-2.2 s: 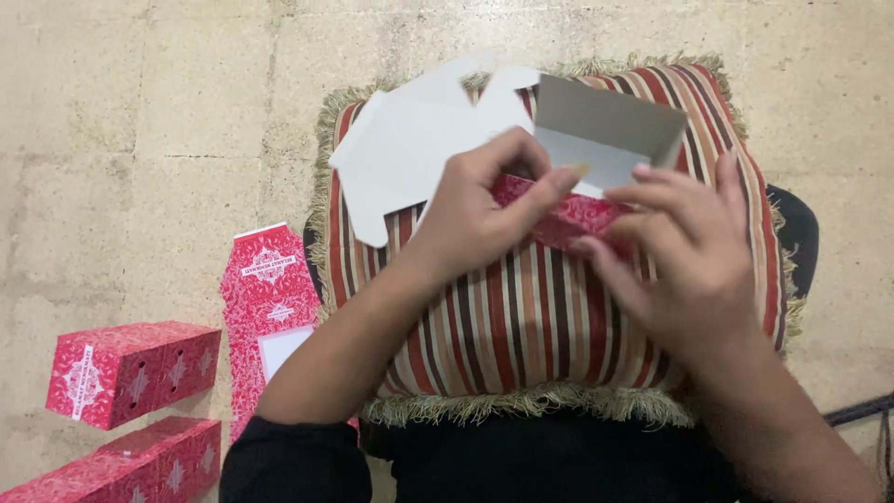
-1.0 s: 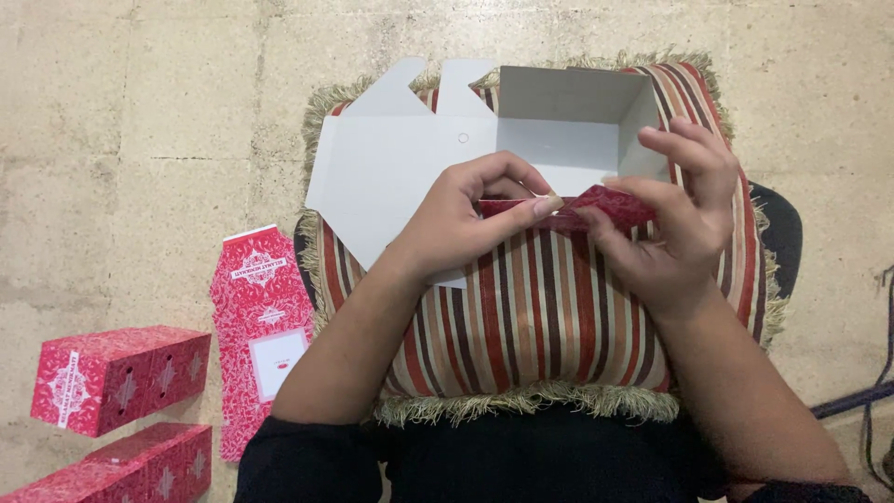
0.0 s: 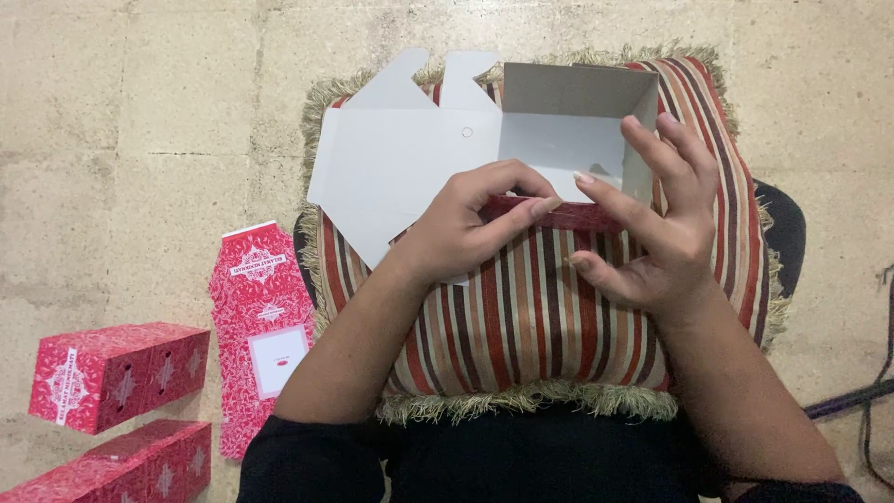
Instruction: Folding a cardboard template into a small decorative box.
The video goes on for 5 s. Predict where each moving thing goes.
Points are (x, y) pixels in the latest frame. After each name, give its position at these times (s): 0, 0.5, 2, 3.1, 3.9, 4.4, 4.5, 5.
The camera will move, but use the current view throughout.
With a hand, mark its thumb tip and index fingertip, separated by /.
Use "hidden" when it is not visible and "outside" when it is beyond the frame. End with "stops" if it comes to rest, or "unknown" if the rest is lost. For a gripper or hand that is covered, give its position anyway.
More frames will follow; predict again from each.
pink patterned cardboard box with lid: (538, 147) (539, 145) (539, 140) (538, 134) (542, 141) (554, 137) (549, 144) (526, 171)
left hand: (546, 206)/(551, 209) (563, 231)/(558, 216) (301, 165)/(331, 125) (530, 264)/(523, 187) (517, 205)/(520, 173) (534, 219)/(518, 177) (532, 225)/(477, 132) (484, 223)/(462, 208)
right hand: (575, 262)/(582, 181) (601, 208)/(598, 198) (627, 196)/(627, 194) (606, 211)/(604, 207) (588, 209)/(587, 208) (578, 207)/(588, 197) (567, 240)/(587, 188) (753, 155)/(716, 133)

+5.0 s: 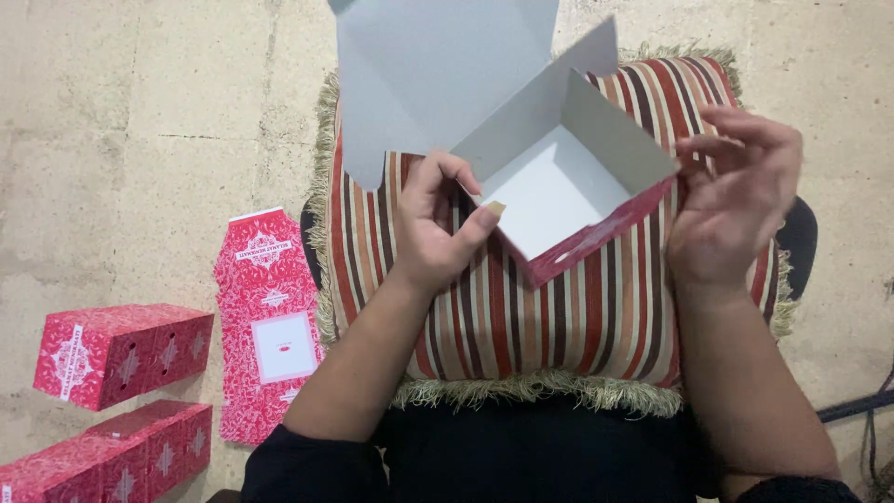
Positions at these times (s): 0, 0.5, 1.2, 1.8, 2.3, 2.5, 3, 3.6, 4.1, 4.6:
pink patterned cardboard box with lid: (538, 161) (532, 165) (541, 150) (577, 124) (566, 128) (575, 124) (589, 109) (570, 119) (598, 142) (600, 171)
left hand: (494, 211)/(472, 196) (475, 222)/(495, 152) (456, 175)/(486, 142) (506, 234)/(497, 165) (514, 216)/(519, 210) (530, 212)/(517, 220) (565, 194)/(547, 193) (567, 203)/(554, 192) (568, 220)/(544, 230) (578, 264)/(550, 256)
right hand: (771, 151)/(732, 129) (678, 146)/(717, 68) (625, 190)/(638, 123) (602, 203)/(619, 173) (604, 202)/(631, 174) (614, 177)/(648, 153) (625, 158)/(654, 141) (617, 182)/(623, 207) (648, 183)/(666, 139) (615, 236)/(652, 203)

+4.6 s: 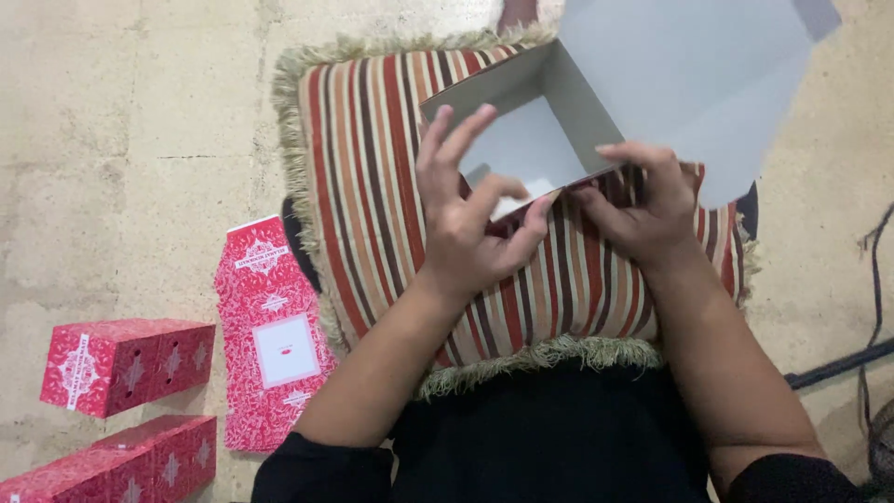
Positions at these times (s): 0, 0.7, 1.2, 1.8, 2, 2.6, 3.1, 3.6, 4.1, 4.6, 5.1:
pink patterned cardboard box with lid: (559, 123) (551, 139) (535, 121) (533, 115) (533, 126) (524, 111) (534, 114) (526, 146) (524, 139) (525, 141) (529, 161)
left hand: (545, 201)/(521, 199) (400, 60)/(401, 51) (533, 186)/(530, 191) (564, 200)/(551, 188) (504, 88)/(488, 53) (468, 56)/(468, 26) (484, 72)/(437, 26) (480, 70)/(471, 57) (471, 71)/(459, 53) (486, 66)/(470, 49) (469, 74)/(475, 94)
right hand: (583, 188)/(611, 152) (550, 204)/(570, 182) (555, 212)/(573, 165) (549, 213)/(560, 156) (539, 257)/(574, 165) (545, 274)/(574, 116) (566, 242)/(577, 109) (704, 91)/(641, 74) outside (513, 51)/(521, 58) (512, 89)/(531, 78)

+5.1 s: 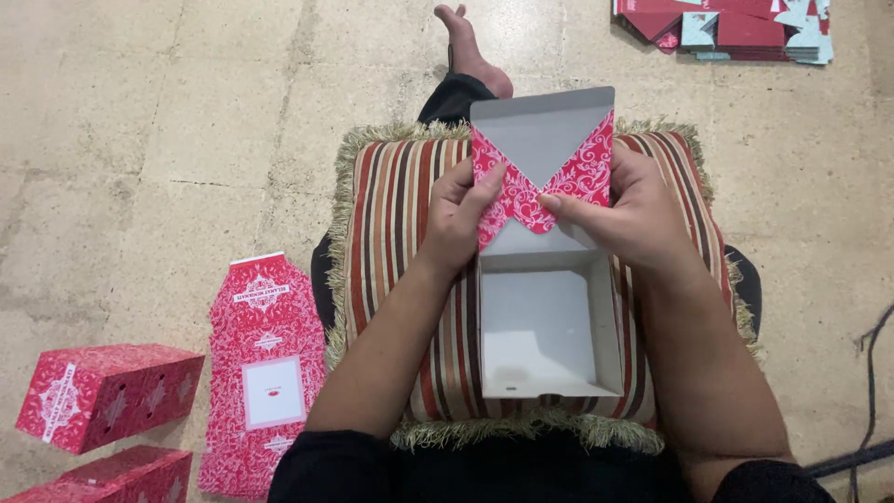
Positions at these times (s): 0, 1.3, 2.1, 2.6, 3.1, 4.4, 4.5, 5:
pink patterned cardboard box with lid: (545, 265) (559, 275) (564, 254) (543, 276) (528, 286) (517, 269) stops
left hand: (494, 173)/(497, 190) (494, 167)/(482, 202) (515, 207)/(493, 223) (523, 226)/(497, 207) (542, 228)/(528, 238) (526, 204)/(522, 203) stops
right hand: (536, 201)/(555, 192) (542, 213)/(564, 198) (569, 187)/(587, 152) (541, 217)/(566, 199) (588, 166)/(586, 207) (553, 200)/(582, 241) (555, 213)/(580, 242) (557, 208)/(577, 227)

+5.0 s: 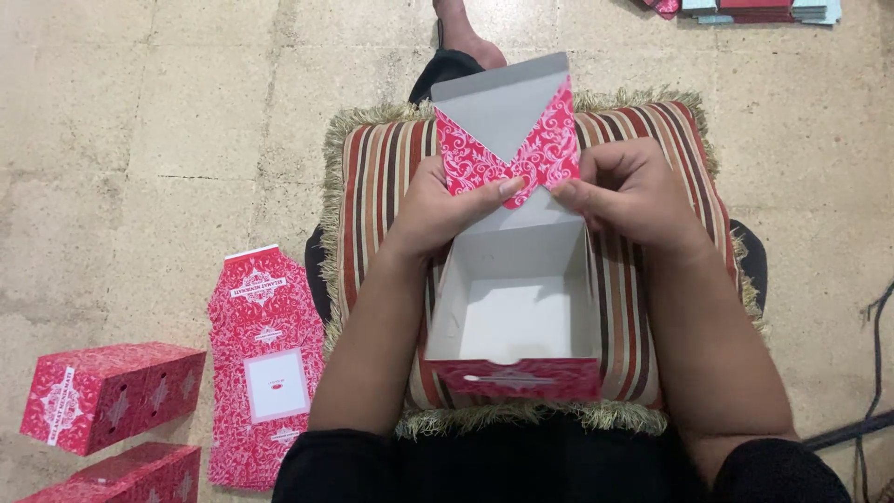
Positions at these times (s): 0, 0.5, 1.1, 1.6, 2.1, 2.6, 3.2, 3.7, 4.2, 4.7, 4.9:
pink patterned cardboard box with lid: (517, 251) (532, 258) (545, 267) (569, 204) (570, 175) (529, 179) (491, 151) (482, 165) (482, 171) stops
left hand: (520, 181)/(517, 185) (484, 138)/(458, 75) (433, 168)/(464, 104) (390, 196)/(380, 82) (619, 344)/(596, 292) (583, 293)/(553, 259) (500, 248)/(524, 220) (514, 234)/(509, 231) (519, 235)/(499, 238) (522, 232)/(493, 239) (534, 229)/(521, 213)
right hand: (554, 188)/(576, 207) (551, 209)/(558, 111) (600, 215)/(616, 66) (643, 129)/(683, 43) (651, 111)/(691, 53) (595, 166)/(642, 69) (537, 197)/(570, 124) (527, 207)/(558, 137) (522, 202)/(547, 150) (534, 206)/(556, 162) (536, 218)/(558, 169)

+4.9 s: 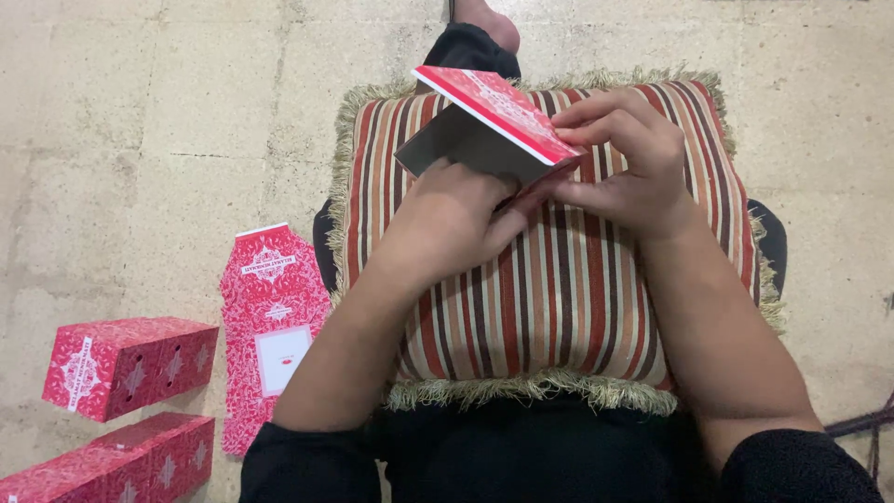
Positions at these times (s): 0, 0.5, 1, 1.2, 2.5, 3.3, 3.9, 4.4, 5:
pink patterned cardboard box with lid: (489, 144) (492, 140) (485, 139) (480, 140) (495, 138) (575, 138) (618, 150) (622, 150) (609, 154)
left hand: (541, 201)/(529, 186) (530, 197)/(516, 203) (514, 197)/(502, 178) (507, 192)/(503, 166) (592, 203)/(529, 222) (448, 157)/(468, 110) (554, 219)/(556, 138) (544, 223)/(565, 140) (546, 242)/(506, 135)
right hand: (544, 190)/(568, 138) (542, 190)/(562, 129) (526, 213)/(526, 100) (526, 216)/(526, 100) (538, 177)/(547, 86) (609, 140)/(582, 69) (607, 133)/(584, 80) (617, 173)/(599, 136) (621, 180)/(603, 149)

